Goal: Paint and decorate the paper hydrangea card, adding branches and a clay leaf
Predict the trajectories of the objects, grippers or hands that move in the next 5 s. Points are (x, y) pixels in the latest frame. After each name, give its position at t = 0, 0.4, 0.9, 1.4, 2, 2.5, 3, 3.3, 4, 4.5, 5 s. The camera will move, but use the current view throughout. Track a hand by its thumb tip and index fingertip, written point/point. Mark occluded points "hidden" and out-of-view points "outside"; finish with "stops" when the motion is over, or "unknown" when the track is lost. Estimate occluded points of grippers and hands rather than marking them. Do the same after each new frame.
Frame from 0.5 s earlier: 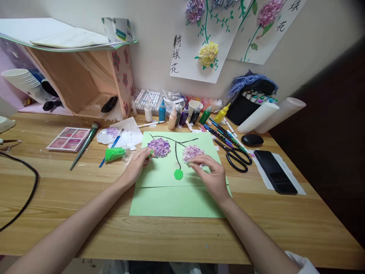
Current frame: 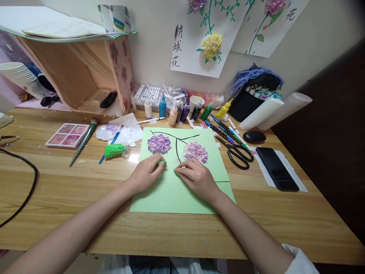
right hand: (179, 173)/(175, 172) (184, 184)/(176, 172) (180, 185)/(175, 168) (180, 184)/(177, 166) (179, 189)/(172, 171) (180, 188)/(174, 170) (180, 184)/(177, 166) (180, 186)/(176, 166) (180, 186)/(174, 171) (178, 187)/(173, 169) (179, 183)/(175, 167)

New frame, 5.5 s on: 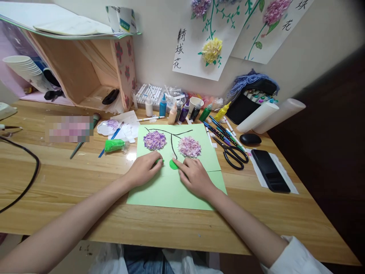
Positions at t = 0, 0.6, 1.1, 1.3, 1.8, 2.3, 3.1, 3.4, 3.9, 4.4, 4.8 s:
small green clay lump: hidden hidden (163, 163) (162, 163) (162, 163) (162, 163) (171, 173) (170, 171) (172, 173) (162, 157) (166, 161)
left hand: (161, 161)/(160, 166) (162, 162)/(161, 167) (162, 162)/(160, 167) (162, 162)/(160, 167) (162, 162)/(161, 167) (162, 161)/(161, 166) (176, 174)/(179, 179) (177, 172)/(176, 182) (175, 172)/(169, 185) (162, 158)/(167, 155) (166, 162)/(170, 162)
right hand: (180, 171)/(172, 160) (179, 173)/(172, 162) (179, 175)/(169, 167) (181, 174)/(172, 164) (181, 175)/(174, 162) (184, 177)/(174, 168) (178, 175)/(172, 172) (175, 177)/(170, 168) (178, 175)/(173, 172) (183, 163)/(180, 162) (177, 165)/(174, 164)

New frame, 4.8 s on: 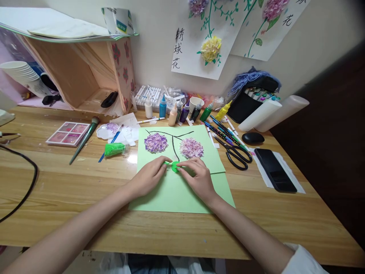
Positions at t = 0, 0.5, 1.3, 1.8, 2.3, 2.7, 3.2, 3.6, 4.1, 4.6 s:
right hand: (180, 167)/(176, 166) (177, 172)/(173, 170) (182, 169)/(178, 170) (180, 175)/(171, 169) (183, 181)/(173, 173) (182, 181)/(172, 171) (176, 183)/(169, 167) (180, 179)/(172, 167) (183, 178)/(173, 168) (187, 177)/(177, 173)

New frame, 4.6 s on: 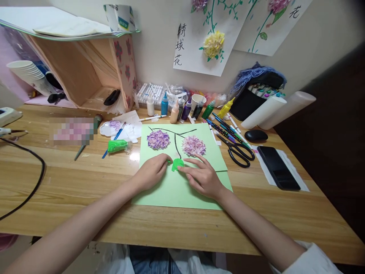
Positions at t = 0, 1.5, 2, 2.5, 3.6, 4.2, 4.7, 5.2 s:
small green clay lump: (169, 161) hidden (168, 159) (171, 163) (176, 161) (179, 167) (177, 163) hidden
left hand: (167, 162)/(172, 163) (167, 162)/(172, 162) (167, 160)/(172, 158) (173, 165)/(174, 167) (172, 161)/(180, 155) (179, 168)/(181, 171) (176, 164)/(176, 163) (173, 170)/(178, 168)
right hand: (188, 173)/(178, 169) (183, 180)/(174, 168) (187, 176)/(175, 165) (183, 170)/(177, 158) (184, 166)/(183, 165) (183, 168)/(179, 165) (185, 168)/(177, 161) (186, 168)/(176, 164)

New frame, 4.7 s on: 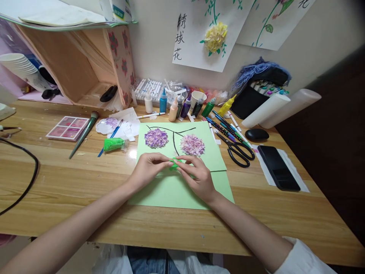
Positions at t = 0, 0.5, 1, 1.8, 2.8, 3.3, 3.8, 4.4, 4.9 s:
left hand: (173, 163)/(174, 163) (170, 170)/(175, 167) (174, 166)/(170, 165) (178, 184)/(182, 172) (174, 158)/(173, 152) (172, 155)/(173, 153) (180, 168)/(174, 156) (173, 160)/(173, 156) (172, 163)/(172, 154)
right hand: (182, 168)/(174, 161) (183, 168)/(173, 163) (181, 173)/(173, 168) (189, 170)/(186, 171) (188, 176)/(176, 170) (189, 173)/(178, 171) (190, 172)/(179, 161) (190, 170)/(178, 160) (189, 170)/(181, 157)

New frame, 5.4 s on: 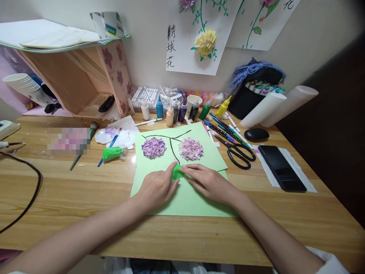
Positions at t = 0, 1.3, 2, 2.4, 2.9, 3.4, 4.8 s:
left hand: (177, 180)/(176, 164) (162, 170)/(168, 163) (163, 170)/(168, 163) (162, 171)/(168, 163) (169, 174)/(168, 161) (178, 175)/(171, 158) (168, 164)/(170, 158)
right hand: (191, 180)/(178, 171) (178, 192)/(168, 174) (178, 191)/(169, 176) (182, 189)/(172, 184) (191, 182)/(178, 178) (187, 170)/(182, 168) (178, 185)/(174, 168)

